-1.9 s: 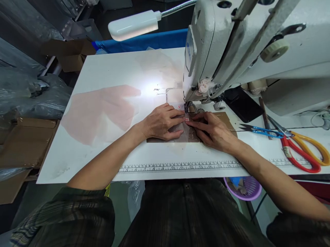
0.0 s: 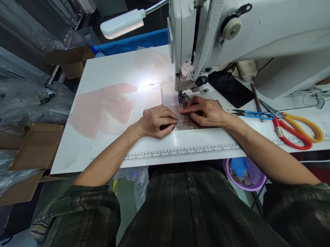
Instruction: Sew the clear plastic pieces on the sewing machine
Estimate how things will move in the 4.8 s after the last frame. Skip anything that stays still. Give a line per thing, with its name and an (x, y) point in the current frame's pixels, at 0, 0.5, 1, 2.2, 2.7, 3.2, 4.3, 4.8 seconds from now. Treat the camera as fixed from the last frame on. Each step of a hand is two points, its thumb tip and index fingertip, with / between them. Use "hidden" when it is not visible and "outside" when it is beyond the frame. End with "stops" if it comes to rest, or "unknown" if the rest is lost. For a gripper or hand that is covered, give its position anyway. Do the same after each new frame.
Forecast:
sheer pale pink piece: (173, 106) (173, 104) (171, 104) (165, 92) (165, 90) (162, 85) (156, 73) (156, 69)
left hand: (174, 125)/(177, 126) (174, 127)/(177, 129) (172, 125)/(179, 121) (174, 117)/(179, 105) (174, 115)/(179, 103) (176, 111)/(174, 86) (143, 77)/(144, 78) (106, 78)/(106, 74)
right hand: (191, 114)/(181, 113) (190, 114)/(180, 113) (190, 113)/(180, 110) (192, 110)/(182, 105) (192, 98)/(197, 107) (196, 101)/(199, 109) (193, 105)/(192, 103) (194, 107)/(192, 103)

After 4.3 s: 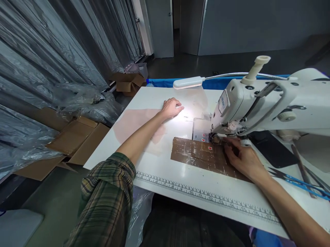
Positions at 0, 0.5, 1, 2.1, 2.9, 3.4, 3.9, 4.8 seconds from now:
sheer pale pink piece: hidden (143, 126) (137, 126) (214, 239) (203, 163) (202, 159) (206, 162) (193, 155)
left hand: (181, 108)/(181, 109) (155, 104)/(155, 100) (131, 116)/(133, 110) outside/(213, 222) (192, 134)/(190, 136) (189, 128)/(185, 131) (200, 176)/(208, 158) (192, 147)/(189, 134)

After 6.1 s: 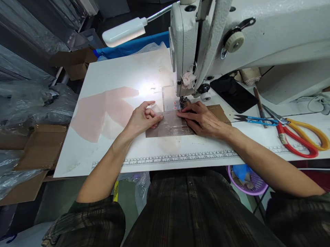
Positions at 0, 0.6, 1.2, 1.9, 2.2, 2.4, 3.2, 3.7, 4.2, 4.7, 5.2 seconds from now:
sheer pale pink piece: (170, 125) (171, 125) (169, 120) (173, 123) (174, 124) (174, 125) (173, 125) (173, 125) (173, 123) (173, 118) (171, 113)
left hand: (165, 118)/(157, 104) (164, 118)/(157, 105) (162, 107)/(160, 103) (178, 113)/(180, 111) (178, 115)/(179, 113) (177, 114)/(178, 110) (178, 114)/(180, 106) (178, 117)/(181, 106) (178, 116)/(182, 106) (178, 123)/(181, 117) (179, 118)/(180, 109)
right hand: (186, 121)/(176, 116) (189, 120)/(179, 118) (188, 126)/(178, 126) (190, 125)/(179, 124) (189, 125)/(179, 124) (189, 125)/(179, 123) (189, 124)/(179, 121) (190, 123)/(179, 121) (189, 123)/(180, 121) stops

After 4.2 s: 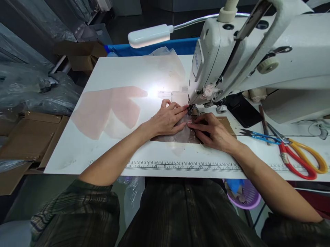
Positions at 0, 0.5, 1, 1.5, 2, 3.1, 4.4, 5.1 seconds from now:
sheer pale pink piece: (179, 129) (180, 124) (179, 119) (179, 110) (181, 112) (180, 114) (178, 108) (176, 105)
left hand: (186, 123)/(189, 114) (184, 129)/(187, 124) (186, 125)/(187, 116) (185, 119)/(186, 111) (184, 135)/(184, 133) (184, 132)/(183, 133) (184, 136)/(185, 134) (182, 131)/(188, 125)
right hand: (196, 132)/(187, 128) (195, 132)/(187, 126) (196, 131)/(187, 125) (197, 129)/(187, 120) (199, 119)/(196, 122) (195, 127)/(193, 126) (196, 127)/(187, 123) (197, 128)/(188, 121)

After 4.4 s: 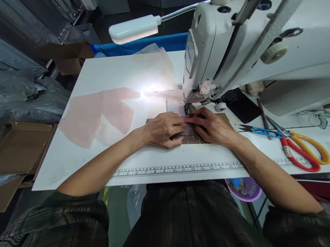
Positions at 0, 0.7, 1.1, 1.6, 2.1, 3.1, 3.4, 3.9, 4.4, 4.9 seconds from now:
sheer pale pink piece: (174, 108) (172, 105) (171, 102) (170, 98) (168, 97) (153, 76) stops
left hand: (183, 137)/(183, 135) (180, 131)/(185, 125) (181, 131)/(184, 121) (179, 127)/(185, 116) (180, 125)/(185, 114) (157, 73)/(157, 66) (157, 86)/(157, 85) (141, 86)/(142, 90) (149, 84)/(147, 71) (90, 103)/(91, 107)
right hand: (195, 127)/(184, 123) (195, 128)/(185, 121) (195, 128)/(184, 121) (201, 123)/(192, 116) (200, 114)/(200, 118) (199, 117)/(202, 118) (200, 116)/(198, 114) (199, 117)/(198, 113) (199, 118)/(196, 112) (198, 121)/(194, 112)

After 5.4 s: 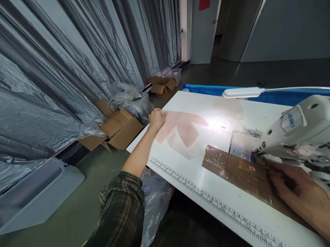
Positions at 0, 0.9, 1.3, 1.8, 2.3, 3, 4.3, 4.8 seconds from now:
sheer pale pink piece: (170, 125) (173, 125) (232, 170) (259, 239) (248, 175) (248, 175) (246, 174) (230, 167)
left hand: (165, 115)/(165, 115) (173, 115)/(175, 115) (251, 194)/(245, 190) (263, 207)/(273, 201) (239, 160)/(236, 156) (242, 142)/(230, 145) (242, 157)/(234, 160) (231, 163)/(227, 146)

